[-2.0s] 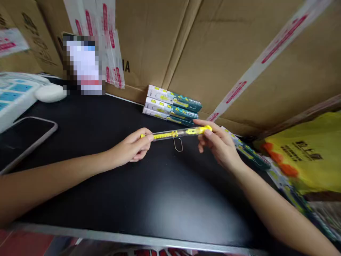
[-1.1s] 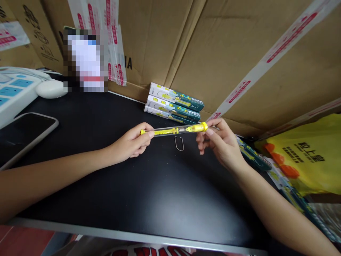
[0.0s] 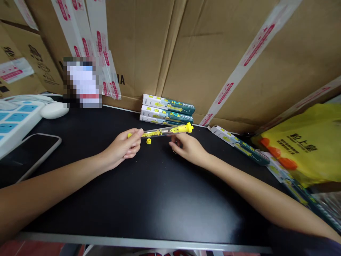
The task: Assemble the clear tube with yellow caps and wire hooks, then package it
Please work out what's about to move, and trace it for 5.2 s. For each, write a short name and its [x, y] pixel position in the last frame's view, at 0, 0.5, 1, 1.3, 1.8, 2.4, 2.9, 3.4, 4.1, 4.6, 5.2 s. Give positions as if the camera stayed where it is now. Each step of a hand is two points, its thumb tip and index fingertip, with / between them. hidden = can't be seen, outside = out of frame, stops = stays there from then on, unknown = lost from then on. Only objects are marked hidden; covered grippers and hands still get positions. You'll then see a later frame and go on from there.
clear tube with yellow fittings: [161, 132] [160, 132] [163, 139] [162, 139] [163, 142] [162, 141] [163, 142] [162, 143] [163, 143] [163, 143] [164, 147]
small yellow end cap: [149, 141] [153, 139] [200, 137] [197, 139] [196, 144] stops
left hand: [146, 129]/[136, 139] [146, 130]/[136, 140] [149, 134]/[142, 142] [149, 135]/[142, 142] [151, 138]/[144, 143] [151, 137]/[144, 143] [152, 139]/[144, 143] [152, 139]/[144, 143] [152, 139]/[145, 143] [152, 139]/[145, 144] [154, 150]/[151, 145]
right hand: [170, 144]/[171, 142] [152, 142]/[154, 144] [199, 139]/[199, 136] [197, 141]/[198, 139] [195, 142]/[197, 142] [194, 140]/[196, 143] [192, 140]/[194, 150] [192, 141]/[194, 150] [192, 140]/[194, 153] [193, 139]/[193, 152] [188, 146]/[188, 141]

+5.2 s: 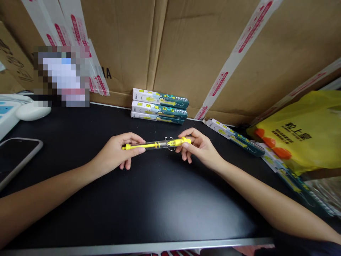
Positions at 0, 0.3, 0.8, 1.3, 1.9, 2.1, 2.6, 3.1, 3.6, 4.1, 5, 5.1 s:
clear tube with yellow fittings: [156, 145] [155, 143] [155, 143] [155, 142] [154, 144] [153, 145] [156, 138] [156, 139] [157, 137] [156, 138] [155, 142] [154, 142]
left hand: [145, 149]/[143, 144] [143, 146]/[142, 142] [144, 148]/[142, 141] [142, 144]/[141, 140] [141, 136]/[136, 151] [140, 136]/[136, 150] [138, 131]/[139, 135] [139, 132]/[138, 137] [137, 131]/[139, 135] [139, 133]/[139, 135] [139, 136]/[133, 143] [139, 136]/[134, 143]
right hand: [181, 143]/[181, 138] [179, 147]/[182, 139] [179, 146]/[181, 140] [178, 148]/[181, 141] [178, 150]/[179, 141] [177, 152]/[178, 142] [179, 148]/[181, 139] [178, 149]/[180, 140] [182, 146]/[183, 137] [181, 148]/[182, 139] [178, 150]/[177, 140] [177, 152]/[176, 143]

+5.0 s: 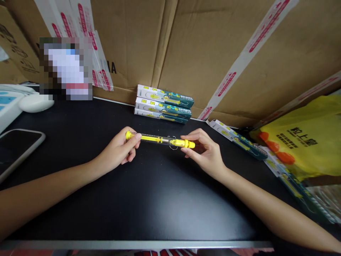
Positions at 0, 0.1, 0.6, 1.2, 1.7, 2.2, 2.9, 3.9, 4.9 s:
left hand: [142, 133]/[136, 140] [143, 133]/[137, 139] [145, 133]/[139, 138] [144, 131]/[141, 133] [145, 132]/[140, 136] [145, 134]/[141, 139] [146, 135]/[141, 140] [146, 135]/[141, 139] [146, 136]/[139, 138]

